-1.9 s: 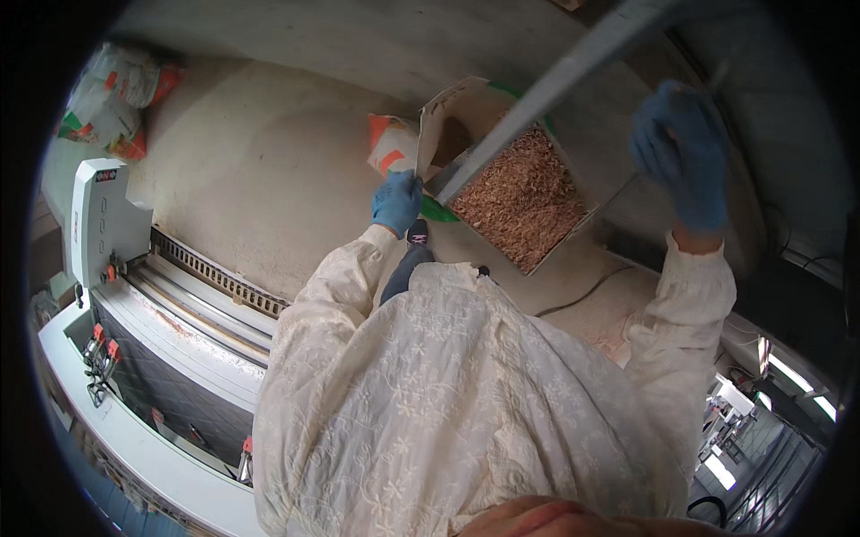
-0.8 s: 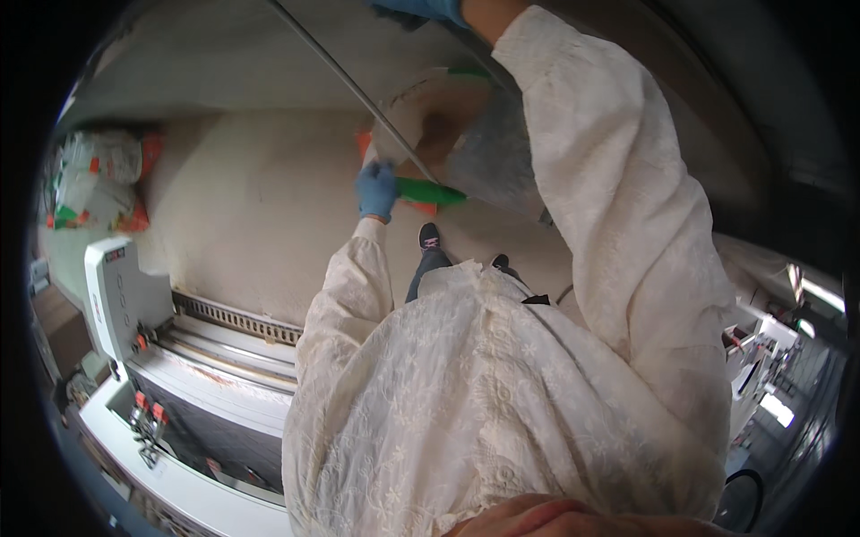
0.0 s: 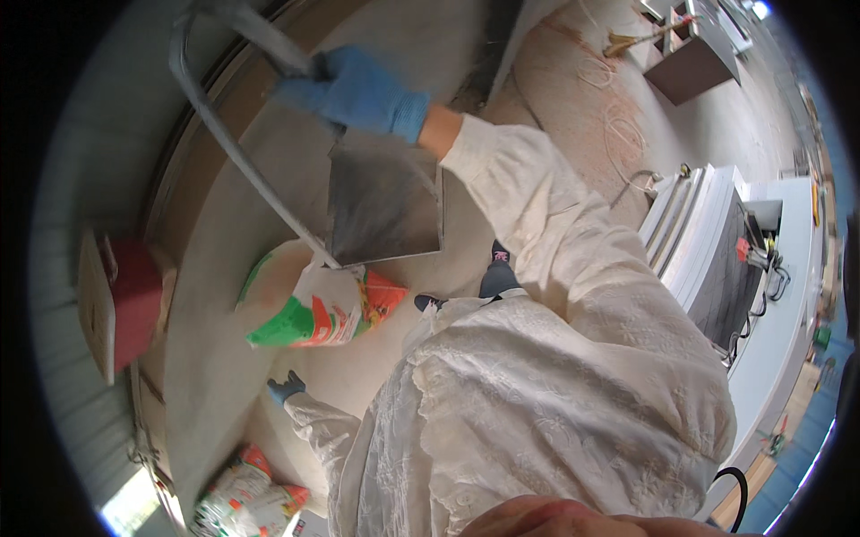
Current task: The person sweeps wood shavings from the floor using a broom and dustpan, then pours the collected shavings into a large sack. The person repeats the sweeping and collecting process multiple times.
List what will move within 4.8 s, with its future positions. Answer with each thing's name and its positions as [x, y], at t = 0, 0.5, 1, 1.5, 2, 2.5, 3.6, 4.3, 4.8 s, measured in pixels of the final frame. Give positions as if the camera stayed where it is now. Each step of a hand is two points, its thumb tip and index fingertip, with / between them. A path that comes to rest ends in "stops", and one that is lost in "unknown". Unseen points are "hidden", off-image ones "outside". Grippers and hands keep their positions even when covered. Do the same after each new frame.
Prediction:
long-handled metal dustpan: [382, 199] [511, 123] [573, 95] [620, 81] [669, 102] [657, 162] [591, 234] hidden hidden
left hand: [267, 379]/[270, 376] [501, 100]/[486, 88] [640, 20]/[637, 19] [692, 50]/[692, 53] [707, 99]/[702, 98] [691, 128]/[685, 132] [655, 85]/[648, 84] [615, 30]/[612, 30] [620, 44]/[619, 48]
right hand: [277, 102]/[309, 109] [530, 66]/[529, 73] [612, 37]/[612, 43] [664, 56]/[661, 56] [713, 106]/[703, 101] [686, 154]/[683, 149] [625, 247]/[608, 242] [706, 86]/[702, 90] [705, 28]/[704, 27]

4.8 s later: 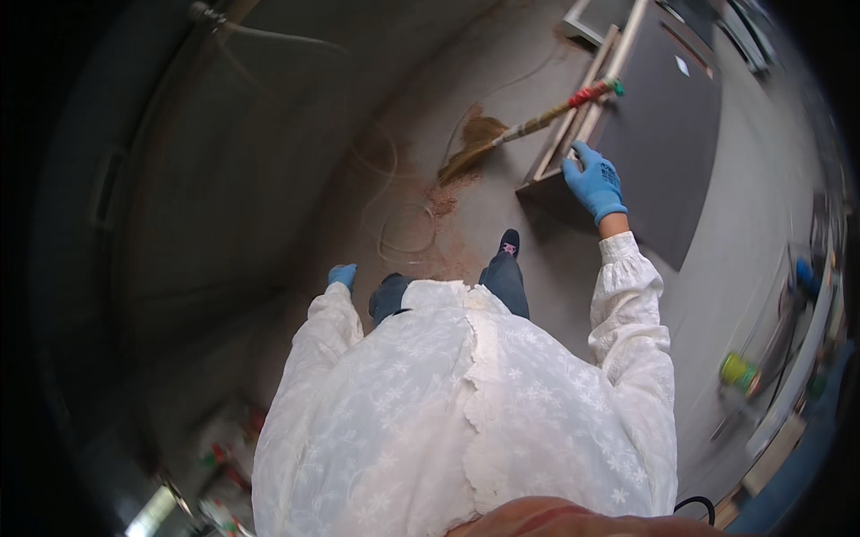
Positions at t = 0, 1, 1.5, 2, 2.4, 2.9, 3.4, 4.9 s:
straw broom with red grip: [517, 132] [534, 143] [539, 146] [536, 150] [544, 138] [487, 168] [434, 207] [549, 103]
clear plastic hose: [392, 208] [392, 208] [392, 208] [391, 222] [375, 192] [375, 168] [383, 149] [371, 127]
left hand: [355, 262]/[355, 267] [409, 187]/[401, 174] [399, 173]/[397, 162] [400, 181]/[400, 179] [377, 153]/[381, 142] [378, 131]/[393, 110] [389, 120]/[405, 104] [362, 113]/[379, 97]
right hand: [568, 162]/[574, 149] [576, 126]/[573, 122] [594, 117]/[580, 103] [595, 120]/[582, 109] [594, 135]/[592, 128] [491, 175]/[496, 176] [494, 204]/[489, 197] [547, 102]/[548, 98]

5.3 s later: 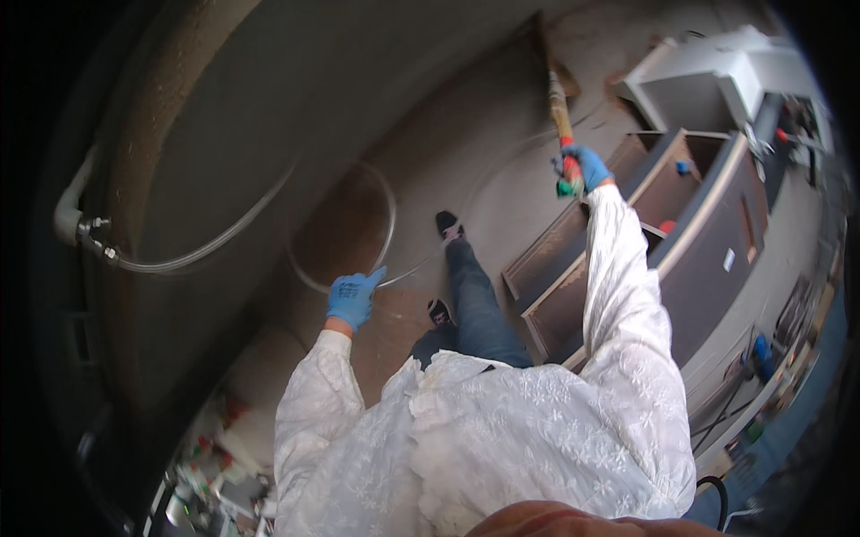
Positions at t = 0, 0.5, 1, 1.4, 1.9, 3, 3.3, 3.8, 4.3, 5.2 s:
straw broom with red grip: [560, 114] [428, 177] [373, 282] [367, 347] [408, 293] [543, 314] [557, 308] [504, 345] [482, 441] [461, 400]
clear plastic hose: [370, 268] [370, 299] [374, 335] [395, 349] [403, 341] [450, 314] [394, 247] stops
left hand: [365, 294]/[383, 271] [372, 321]/[387, 306] [385, 353]/[397, 337] [402, 361]/[416, 347] [414, 354]/[427, 339] [496, 319]/[507, 301] [453, 380]/[447, 363] [468, 438]/[466, 436] [467, 448]/[460, 442] [424, 418]/[414, 418]
right hand: [560, 151]/[558, 154] [426, 235]/[432, 225] [412, 312]/[414, 308] [438, 359]/[427, 347] [458, 333]/[453, 325] [556, 397]/[565, 362] [557, 392]/[573, 353] [548, 402]/[549, 373] [521, 454]/[515, 451] [496, 431]/[501, 427]

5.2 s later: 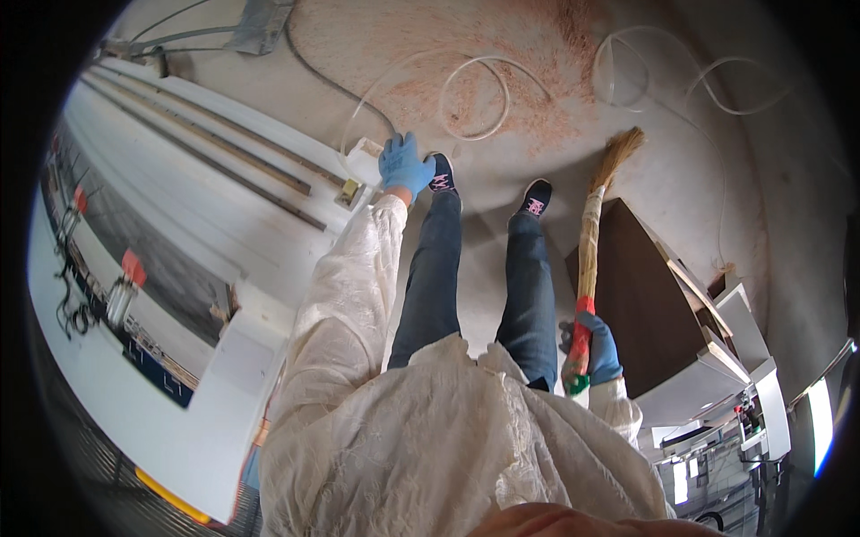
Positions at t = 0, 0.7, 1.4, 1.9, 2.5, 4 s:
straw broom with red grip: [591, 231] [580, 215] [574, 147] [648, 113] [518, 282] [608, 189]
clear plastic hose: [537, 87] [486, 98] [683, 24] hidden [757, 363] [656, 295]
left hand: [428, 159]/[409, 138] [462, 118]/[456, 116] [309, 249]/[413, 264] unknown
right hand: [583, 318]/[574, 317] [548, 325]/[558, 310] [558, 197]/[551, 197] [637, 227]/[625, 198] [578, 327]/[573, 321] [642, 246]/[632, 214]

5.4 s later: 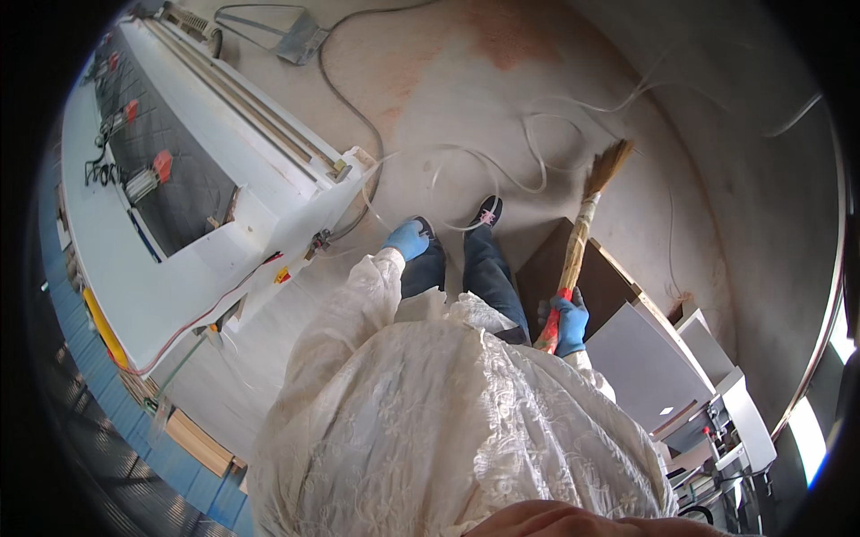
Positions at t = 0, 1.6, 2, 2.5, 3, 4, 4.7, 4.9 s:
straw broom with red grip: [582, 228] [342, 58] [438, 30] [381, 107] [454, 53] [476, 5] [595, 27] [610, 42]
left hand: [423, 236]/[420, 232] [409, 277]/[412, 275] [388, 214]/[392, 210] [382, 259]/[385, 257] [387, 224]/[391, 219] [414, 114]/[415, 113] [396, 72]/[398, 74] [385, 44]/[386, 46]
right hand: [557, 299]/[566, 283] [356, 68]/[358, 75] [477, 58]/[483, 53] [433, 124]/[433, 124] [504, 82]/[503, 76] [554, 55]/[547, 51] [594, 101]/[588, 102] [595, 78]/[585, 80]

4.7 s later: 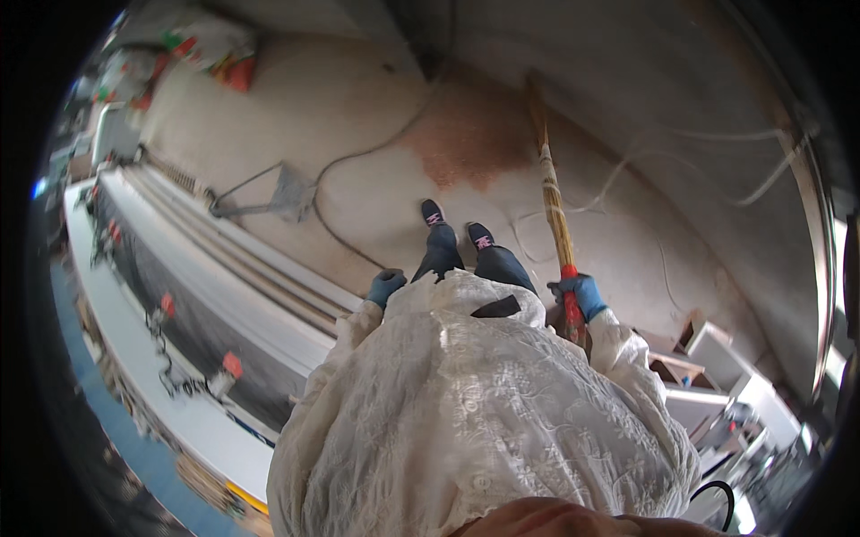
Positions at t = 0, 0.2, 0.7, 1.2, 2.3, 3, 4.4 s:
straw broom with red grip: [552, 195] [568, 203] [590, 177] [537, 152] [508, 190] [463, 154] [469, 189]
left hand: [403, 276]/[403, 273] [385, 257]/[386, 258] [385, 257]/[387, 256] [406, 248]/[408, 245] [413, 256]/[414, 254] [281, 234]/[265, 233] [216, 192]/[219, 195]
right hand: [560, 285]/[555, 282] [559, 255]/[551, 254] [563, 192]/[562, 197] [530, 189]/[535, 190] [543, 242]/[542, 227] [492, 217]/[497, 199] [526, 273]/[527, 243]

